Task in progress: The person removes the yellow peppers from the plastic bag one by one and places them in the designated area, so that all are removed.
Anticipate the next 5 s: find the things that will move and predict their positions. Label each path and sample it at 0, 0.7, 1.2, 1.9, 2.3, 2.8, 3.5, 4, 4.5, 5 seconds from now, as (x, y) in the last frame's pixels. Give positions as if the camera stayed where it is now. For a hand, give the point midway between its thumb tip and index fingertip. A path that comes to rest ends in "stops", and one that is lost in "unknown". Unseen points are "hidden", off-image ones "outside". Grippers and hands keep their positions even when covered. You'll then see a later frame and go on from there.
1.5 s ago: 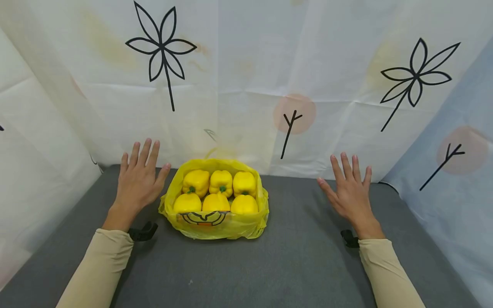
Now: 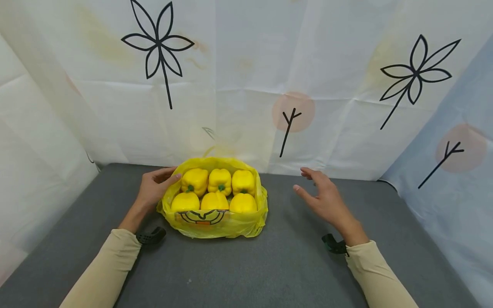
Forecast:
yellow bell pepper: (243, 204) (243, 204) (243, 204) (243, 204) (242, 205) (243, 203) (254, 184) (276, 172) (284, 178) (286, 182)
right hand: (298, 179) (280, 187) (256, 188) (243, 204) (242, 206) (242, 204) (254, 183) (276, 171) (285, 174) (287, 178)

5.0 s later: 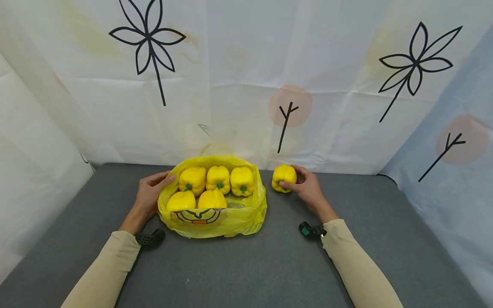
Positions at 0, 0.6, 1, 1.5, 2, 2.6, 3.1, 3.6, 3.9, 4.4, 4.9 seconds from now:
right hand: (286, 174) (285, 173) (286, 173) (286, 173) (287, 173) (289, 163) (279, 161) (270, 163) (263, 167) (240, 172) (223, 189)

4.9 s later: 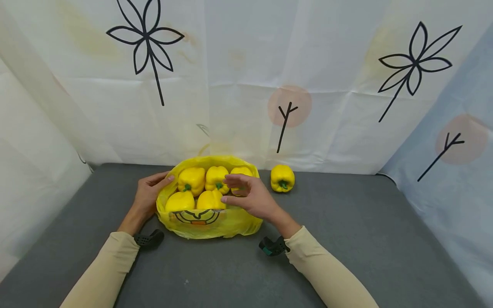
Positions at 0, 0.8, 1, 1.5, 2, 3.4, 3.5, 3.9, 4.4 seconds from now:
yellow bell pepper: (210, 201) (211, 202) (211, 202) (210, 204) (212, 204) (262, 168) (271, 167) (303, 165) (311, 173)
right hand: (222, 189) (213, 201) (213, 203) (211, 204) (211, 205) (263, 167) (272, 165) (306, 160) (314, 168)

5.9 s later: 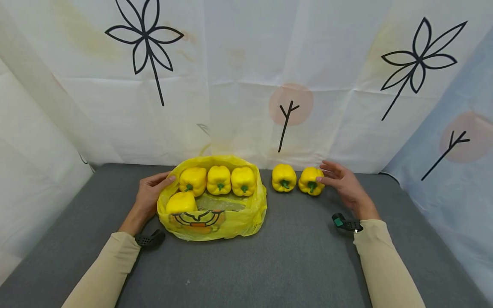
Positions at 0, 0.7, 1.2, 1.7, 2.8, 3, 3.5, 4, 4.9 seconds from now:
right hand: (320, 168) (321, 157) (304, 157) (265, 161) (186, 194) (183, 198) (180, 204) (180, 210) (185, 203)

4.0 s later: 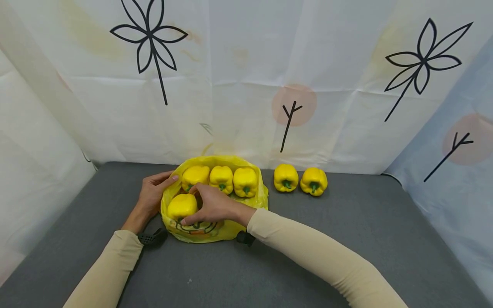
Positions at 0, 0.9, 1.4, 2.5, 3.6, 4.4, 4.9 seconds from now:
yellow bell pepper: (183, 207) (188, 203) (200, 192) (280, 176) (339, 167) (346, 180) (343, 185)
right hand: (183, 209) (188, 202) (202, 189) (283, 174) (343, 165) (349, 176) (347, 180)

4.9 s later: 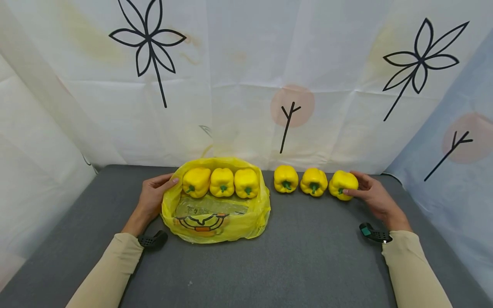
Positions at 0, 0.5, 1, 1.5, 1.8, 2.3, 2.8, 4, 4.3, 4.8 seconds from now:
right hand: (347, 180) (347, 179) (346, 178) (350, 175) (354, 170) (350, 163) (324, 161) (250, 166) (247, 170) (244, 176)

